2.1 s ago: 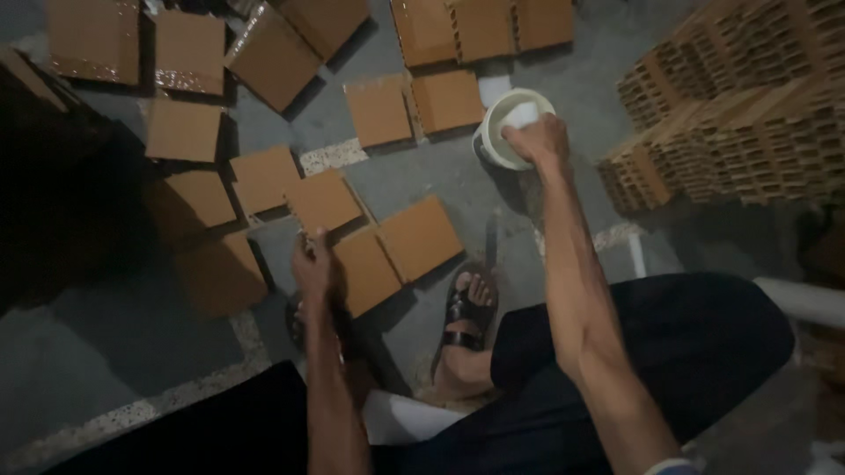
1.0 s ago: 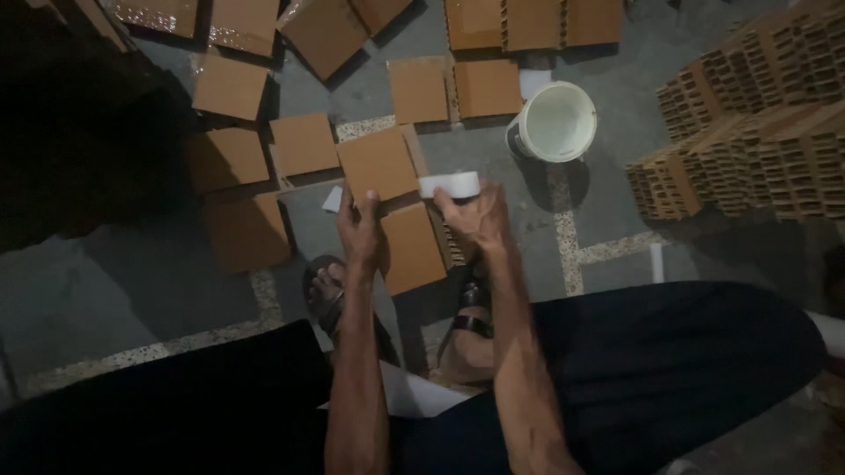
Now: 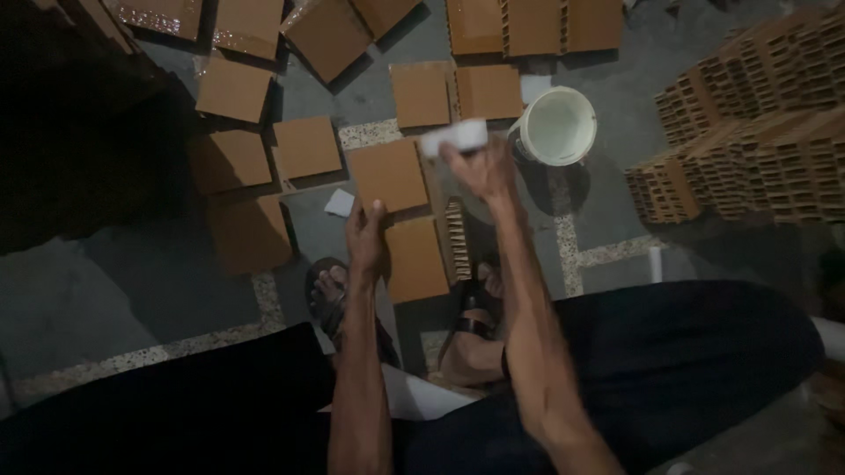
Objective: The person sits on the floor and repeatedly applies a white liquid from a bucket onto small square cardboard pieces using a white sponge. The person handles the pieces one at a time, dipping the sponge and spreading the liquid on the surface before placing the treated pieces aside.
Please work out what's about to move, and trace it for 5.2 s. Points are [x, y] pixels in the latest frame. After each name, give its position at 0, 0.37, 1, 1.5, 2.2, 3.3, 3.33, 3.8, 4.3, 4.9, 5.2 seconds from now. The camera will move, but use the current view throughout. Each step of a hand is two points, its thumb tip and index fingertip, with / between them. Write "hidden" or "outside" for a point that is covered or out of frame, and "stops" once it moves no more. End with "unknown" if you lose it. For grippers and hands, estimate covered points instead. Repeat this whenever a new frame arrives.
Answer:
white sponge: [454, 137] [458, 189] [468, 183] [469, 174] [479, 140] [599, 127] [596, 123] [565, 115] [591, 108] [605, 133] [550, 134]
three-panel honeycomb cardboard piece: [412, 216] [406, 214] [410, 217] [414, 217] [421, 219] [376, 187] [377, 185] [395, 191] [411, 168] [422, 152] [429, 150]
left hand: [377, 201]/[374, 182] [372, 200]/[372, 180] [379, 199]/[379, 177] [383, 201]/[385, 182] [395, 200]/[396, 177] [308, 184]/[333, 160] [309, 185]/[331, 161] [331, 189]/[349, 167] [361, 192]/[373, 176] [390, 194]/[397, 172] [404, 192]/[408, 170]
right hand: [442, 150]/[453, 145] [454, 199]/[461, 188] [465, 190]/[471, 177] [466, 183]/[473, 174] [465, 147]/[484, 134] [576, 136]/[593, 132] [575, 132]/[592, 129] [552, 127]/[567, 129] [574, 117]/[589, 118] [595, 131]/[597, 133] [539, 138]/[545, 127]

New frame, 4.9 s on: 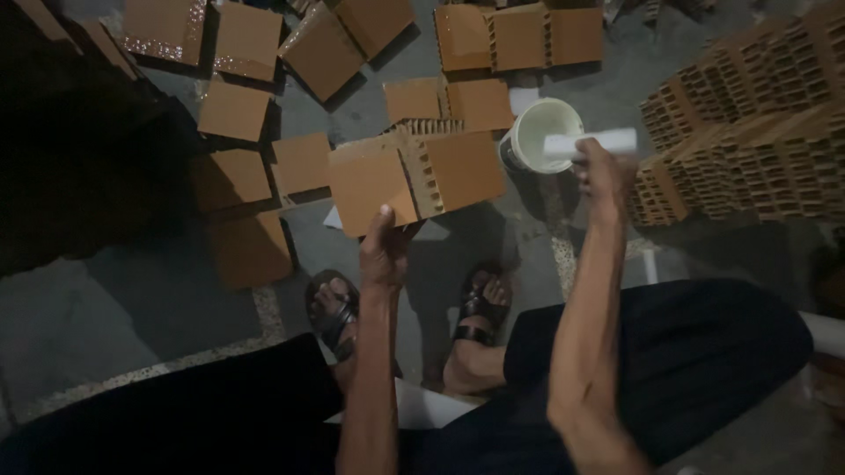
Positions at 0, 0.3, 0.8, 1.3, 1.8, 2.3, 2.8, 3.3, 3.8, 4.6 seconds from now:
white sponge: [590, 144] [535, 147] [476, 189] [462, 128] [492, 187] [475, 193] [476, 182] [590, 148] [555, 124] [456, 216]
three-panel honeycomb cardboard piece: [415, 169] [420, 167] [420, 167] [416, 168] [421, 167] [409, 161] [412, 164] [433, 201] [424, 210] [410, 211]
left hand: [385, 211]/[391, 189] [398, 208]/[402, 187] [396, 207]/[398, 187] [404, 210]/[406, 188] [400, 207]/[401, 184] [390, 204]/[393, 181] [393, 206]/[398, 184] [409, 241]/[408, 239] [389, 259]/[371, 266] [391, 260]/[373, 265]
right hand: [580, 142]/[582, 144] [525, 151]/[530, 140] [458, 198]/[473, 180] [450, 141]/[476, 135] [476, 199]/[492, 177] [464, 204]/[491, 171] [457, 195]/[480, 168] [571, 148]/[592, 148] [540, 133]/[564, 127] [447, 223]/[464, 219]

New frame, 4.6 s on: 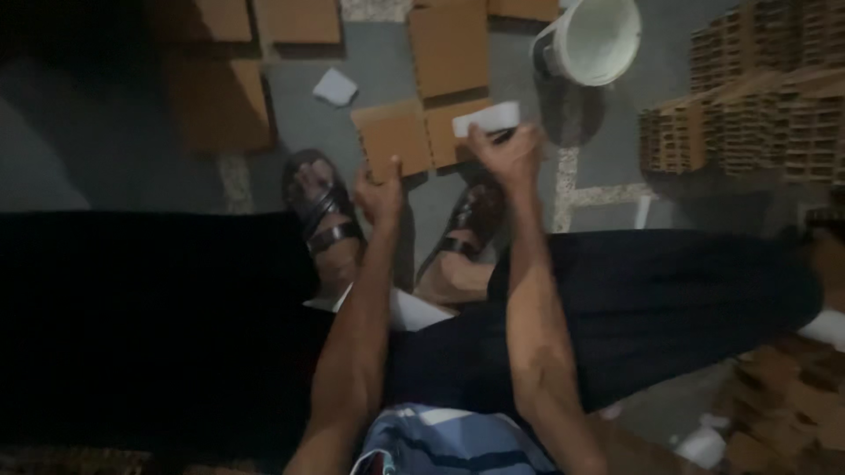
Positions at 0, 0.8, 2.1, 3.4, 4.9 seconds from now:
white sponge: [486, 120] [449, 108] [442, 112] [465, 118] [640, 53]
three-panel honeycomb cardboard piece: [429, 106] [430, 100] [432, 136] [442, 141] [465, 108]
left hand: [398, 158]/[374, 161] [400, 155]/[383, 161] [394, 172]/[372, 158] [394, 174]/[371, 165] [410, 72]/[433, 31]
right hand: [475, 127]/[493, 126] [438, 110]/[452, 108] [434, 112]/[441, 113] [457, 128]/[471, 127] [634, 56]/[656, 53]

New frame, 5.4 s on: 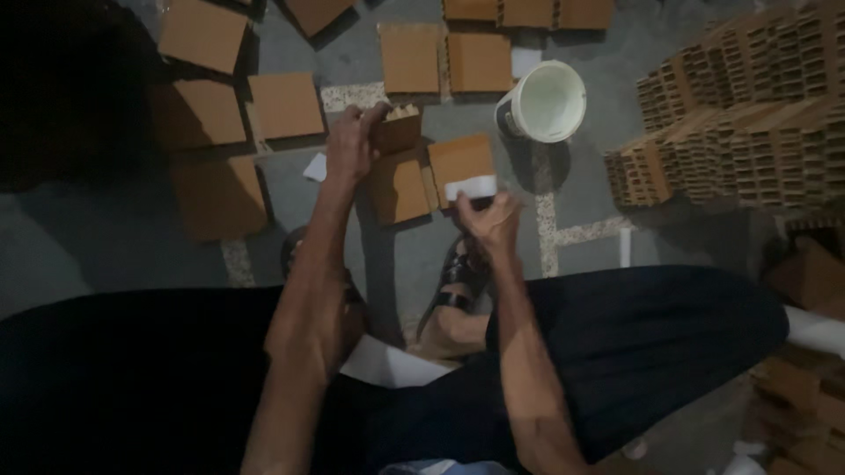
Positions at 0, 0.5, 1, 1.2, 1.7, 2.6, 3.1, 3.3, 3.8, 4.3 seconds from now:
white sponge: [470, 189] [455, 190] [445, 151] [453, 184] [464, 173] [450, 167] [472, 181] [519, 167] [551, 99] [592, 75]
left hand: [369, 144]/[382, 109] [374, 154]/[383, 109] [376, 152]/[385, 110] [374, 149]/[387, 111] [377, 152]/[387, 116] [372, 149]/[383, 114] [376, 138]/[371, 99] [332, 119]/[328, 84] [261, 101]/[261, 72] [262, 129]/[260, 93]
right hand: [461, 196]/[477, 194] [446, 190]/[453, 187] [435, 157]/[447, 156] [445, 189]/[452, 184] [454, 179]/[467, 181] [441, 174]/[453, 171] [460, 193]/[472, 188] [504, 168]/[516, 161] [544, 107]/[561, 107] [570, 90]/[574, 97]

